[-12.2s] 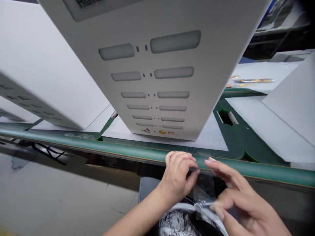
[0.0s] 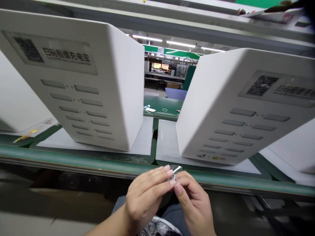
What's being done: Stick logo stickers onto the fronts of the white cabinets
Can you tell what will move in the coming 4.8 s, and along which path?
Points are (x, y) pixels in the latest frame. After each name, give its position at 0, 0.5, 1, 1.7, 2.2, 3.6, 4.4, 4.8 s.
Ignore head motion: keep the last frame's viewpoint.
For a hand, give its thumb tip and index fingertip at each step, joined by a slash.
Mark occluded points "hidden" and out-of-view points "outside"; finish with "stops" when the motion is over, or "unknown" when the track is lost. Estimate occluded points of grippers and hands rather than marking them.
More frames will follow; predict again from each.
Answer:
clear sticker with colorful logos: (174, 178) (186, 190) (178, 186) (183, 190) (180, 187) (174, 185) (173, 197) (165, 207)
left hand: (166, 189)/(175, 185) (183, 193)/(189, 185) (175, 194)/(179, 185) (177, 200)/(182, 195) (174, 197)/(178, 192) (169, 193)/(174, 185) (170, 195)/(172, 198) (162, 183)/(162, 185)
right hand: (175, 185)/(172, 193) (186, 196)/(185, 207) (181, 200)/(177, 199) (185, 201)/(181, 206) (181, 199)/(178, 202) (179, 200)/(175, 198) (179, 201)/(175, 195) (182, 207)/(174, 203)

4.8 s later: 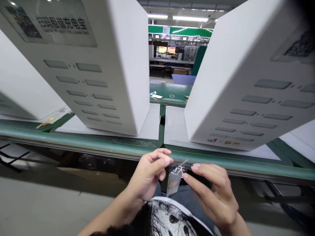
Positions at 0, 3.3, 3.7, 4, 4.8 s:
clear sticker with colorful logos: (174, 182) hidden hidden hidden (140, 222)
left hand: (171, 160)/(171, 162) (94, 172)/(97, 173) unknown

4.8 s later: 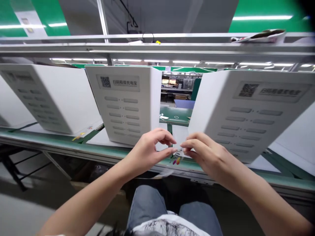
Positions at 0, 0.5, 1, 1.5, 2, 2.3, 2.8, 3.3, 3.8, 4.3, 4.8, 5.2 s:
clear sticker with colorful logos: (177, 159) (188, 165) (183, 134) (188, 132) (175, 135) (134, 140) (120, 139) (122, 141) stops
left hand: (176, 150)/(176, 146) (188, 146)/(185, 147) (177, 124)/(178, 125) (172, 118)/(171, 118) (149, 129)/(146, 131) (117, 138)/(115, 141) (111, 138)/(110, 140) (114, 138)/(113, 138) stops
right hand: (189, 154)/(181, 149) (190, 146)/(189, 141) (206, 145)/(210, 135) (189, 155)/(185, 152) (181, 150)/(178, 148) (155, 149)/(156, 151) (137, 143)/(142, 145) (136, 142)/(140, 144) (138, 142)/(142, 143) stops

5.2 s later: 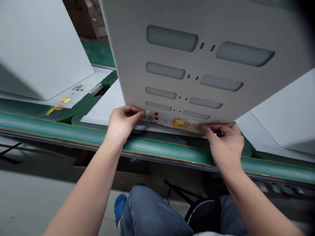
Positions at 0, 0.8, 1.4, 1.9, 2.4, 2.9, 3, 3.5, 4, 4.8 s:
clear sticker with colorful logos: (172, 122) (172, 122) (176, 118) (182, 119) (182, 117) (193, 120) (189, 121) (193, 125) stops
left hand: (145, 113)/(143, 113) (144, 112)/(141, 115) (151, 125)/(152, 127) (161, 119)/(161, 121) (131, 113)/(130, 118) (164, 119)/(164, 122) (154, 118)/(153, 119) (161, 199)/(144, 186) outside/(190, 235) outside
right hand: (205, 126)/(206, 127) (205, 125)/(207, 127) (164, 124)/(160, 129) (197, 131)/(190, 138) (179, 124)/(172, 132) (220, 133)/(211, 142) (223, 133)/(212, 141) (246, 146)/(234, 148) (267, 176)/(250, 161) (269, 200)/(266, 188)

